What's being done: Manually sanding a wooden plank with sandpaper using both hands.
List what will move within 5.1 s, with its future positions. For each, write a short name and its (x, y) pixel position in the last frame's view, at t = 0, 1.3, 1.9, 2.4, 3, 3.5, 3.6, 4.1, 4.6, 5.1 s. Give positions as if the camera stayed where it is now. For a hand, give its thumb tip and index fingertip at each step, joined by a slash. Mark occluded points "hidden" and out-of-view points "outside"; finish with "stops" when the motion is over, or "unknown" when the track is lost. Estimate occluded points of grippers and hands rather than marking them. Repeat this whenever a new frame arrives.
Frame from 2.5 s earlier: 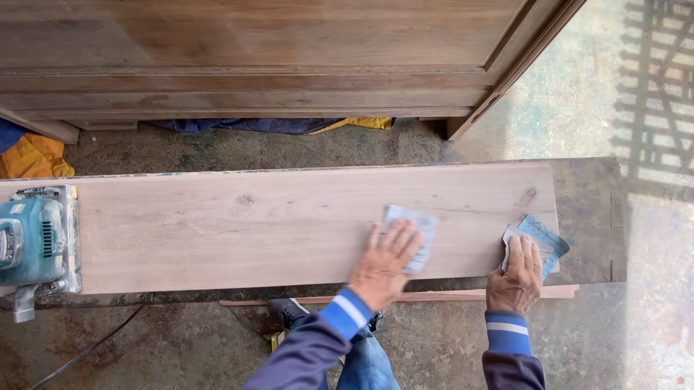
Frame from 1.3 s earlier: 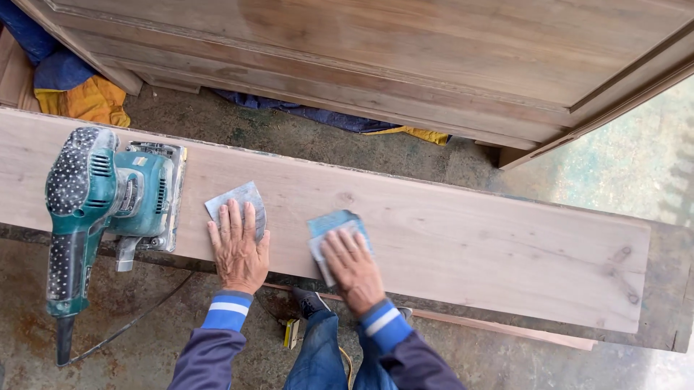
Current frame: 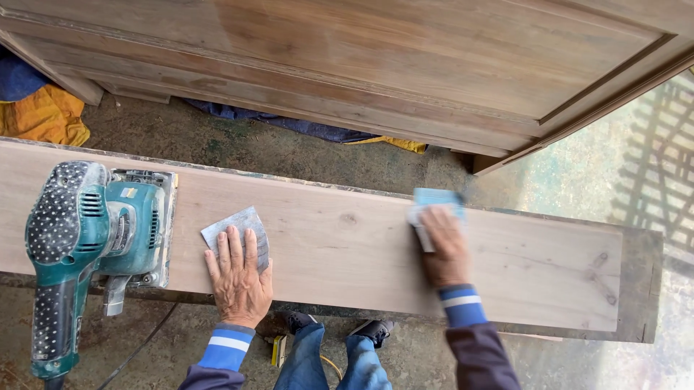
pale grey sandpaper piece: (236, 239) (235, 237) (241, 231) (241, 237) (370, 253) (331, 243) (332, 241) (330, 242) (322, 240) (336, 243)
folded blue and grey sandpaper: (437, 214) (439, 250) (494, 271) (441, 293) (436, 290) (513, 286) (401, 274) (527, 286) (578, 306) (592, 312)
left hand: (272, 262)/(249, 231) (270, 261)/(247, 230) (273, 260)/(252, 228) (277, 255)/(247, 230) (373, 284)/(385, 252) (334, 278)/(344, 245) (334, 276)/(344, 243) (331, 276)/(341, 245) (323, 277)/(331, 244) (338, 277)/(349, 244)
right hand: (434, 240)/(422, 215) (433, 270)/(425, 248) (475, 285)/(481, 268) (426, 313)/(432, 291) (426, 307)/(426, 283) (484, 278)/(502, 272) (383, 274)/(393, 262) (500, 278)/(520, 272) (553, 300)/(570, 292) (573, 314)/(581, 300)

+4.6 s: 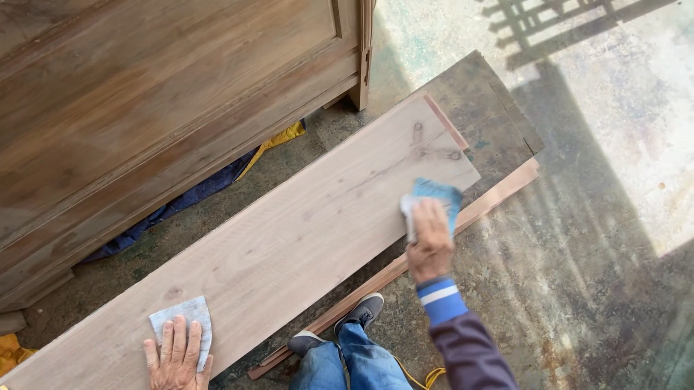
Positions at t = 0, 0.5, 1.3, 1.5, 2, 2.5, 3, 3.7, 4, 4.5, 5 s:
pale grey sandpaper piece: (182, 329) (183, 328) (82, 383) (82, 386) outside (85, 389) (368, 233) (357, 221) (231, 309) (265, 269) (147, 333)
folded blue and grey sandpaper: (432, 207) (448, 202) (188, 384) (296, 314) (276, 321) (227, 341) (436, 196) (438, 198) (439, 199) (442, 196) (412, 191)
left hand: (209, 357)/(195, 325) (210, 352)/(196, 319) outside/(94, 372) outside/(95, 372) outside/(89, 378) outside/(105, 380) (379, 265)/(377, 228) (372, 251)/(369, 215) (265, 330)/(241, 295) (294, 293)/(273, 258) (194, 343)/(157, 320)
right hand: (412, 218)/(416, 202) (438, 215)/(434, 199) (213, 387)/(186, 375) (291, 334)/(279, 322) (272, 342)/(258, 327) (237, 363)/(208, 352) (432, 218)/(419, 198) (435, 228)/(420, 200) (437, 229)/(422, 199) (433, 219)/(424, 198) (389, 201)/(401, 195)

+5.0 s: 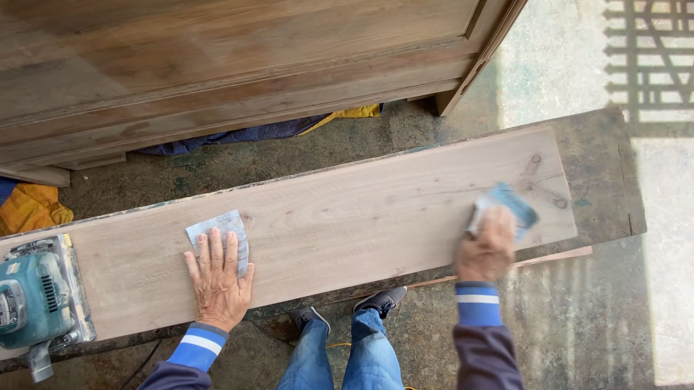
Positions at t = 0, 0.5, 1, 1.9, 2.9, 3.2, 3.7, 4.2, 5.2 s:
pale grey sandpaper piece: (219, 241) (221, 242) (218, 241) (219, 242) (220, 239) (221, 239) (164, 263) (146, 266) (144, 266)
folded blue and grey sandpaper: (503, 212) (485, 208) (455, 207) (313, 268) (310, 274) (486, 230) (495, 231) (297, 239) (251, 196)
left hand: (252, 266)/(230, 233) (249, 268)/(233, 234) (245, 268)/(230, 233) (246, 267)/(231, 234) (247, 265)/(234, 233) (249, 266)/(234, 232) (199, 288)/(184, 255) (178, 291)/(158, 259) (175, 290)/(153, 257)
right hand: (475, 213)/(490, 211) (458, 225)/(454, 209) (446, 228)/(443, 209) (316, 286)/(302, 268) (318, 282)/(314, 261) (460, 242)/(460, 227) (483, 249)/(479, 230) (307, 268)/(282, 243) (257, 217)/(234, 190)

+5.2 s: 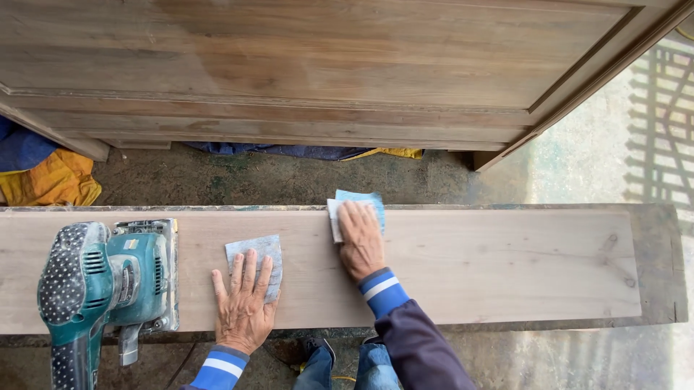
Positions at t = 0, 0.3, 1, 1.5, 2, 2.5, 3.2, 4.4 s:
pale grey sandpaper piece: (255, 265) (258, 270) (255, 270) (295, 263) (329, 242) stops
folded blue and grey sandpaper: (357, 213) (453, 215) (386, 212) (498, 214) (547, 208) (530, 203) (617, 206) (438, 219)
left hand: (278, 293)/(266, 258) (280, 296)/(269, 260) (278, 297)/(267, 259) (319, 285)/(300, 251) (355, 270)/(341, 237) (352, 268)/(338, 237) (351, 269)/(336, 239) (354, 267)/(341, 235)
right hand: (357, 234)/(344, 206) (445, 228)/(439, 205) (385, 230)/(374, 204) (479, 228)/(474, 209) (543, 226)/(532, 199) (532, 221)/(522, 194) (591, 220)/(595, 198) (437, 245)/(426, 216)

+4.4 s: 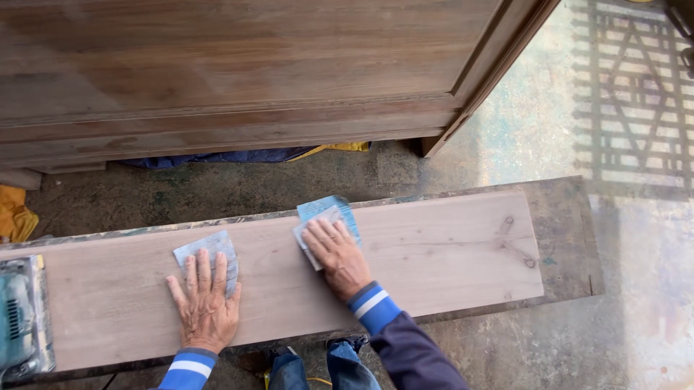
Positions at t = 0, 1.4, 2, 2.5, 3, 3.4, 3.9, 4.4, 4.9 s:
pale grey sandpaper piece: (207, 262) (90, 318) (80, 319) (74, 319) outside outside outside outside outside
folded blue and grey sandpaper: (327, 226) (137, 246) (137, 254) (307, 278) (279, 365) (278, 386) (287, 389) (305, 374) outside
left hand: (240, 287)/(220, 255) (123, 346)/(86, 305) (125, 340)/(85, 305) (123, 338)/(85, 307) outside outside outside outside outside
right hand: (330, 253)/(311, 225) (143, 273)/(109, 258) (143, 284)/(115, 265) (304, 279)/(310, 268) (298, 359)/(289, 376) outside outside (297, 384)/(305, 379) outside/(319, 358)

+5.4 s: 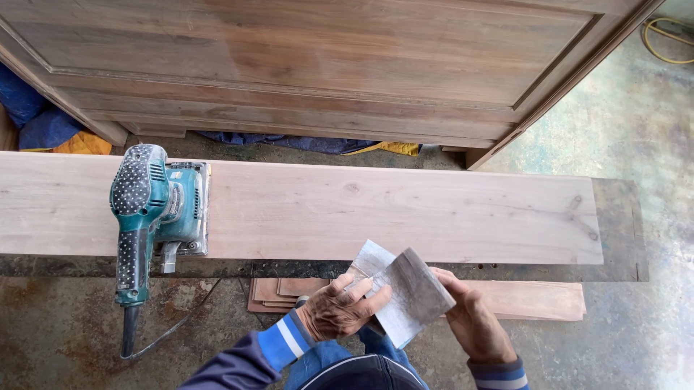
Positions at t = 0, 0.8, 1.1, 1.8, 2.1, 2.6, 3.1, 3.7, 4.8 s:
pale grey sandpaper piece: (372, 276) (272, 221) (253, 207) (255, 207) (253, 208) (254, 205) stops
folded blue and grey sandpaper: (413, 290) (468, 228) (450, 233) (529, 210) (370, 227) (373, 220) (425, 219) (389, 219) (382, 245)
left hand: (374, 310)/(379, 295) (265, 236)/(272, 215) (264, 228)/(265, 208) (265, 229)/(268, 206) (264, 229)/(266, 206) (267, 226)/(268, 204) (264, 225)/(265, 202) stops
right hand: (477, 290)/(426, 273) (476, 230)/(475, 215) (444, 243)/(442, 231) (498, 216)/(501, 204) (380, 234)/(374, 213) (364, 233)/(367, 210) (411, 224)/(422, 212) (382, 229)/(385, 209) (372, 249)/(375, 236)

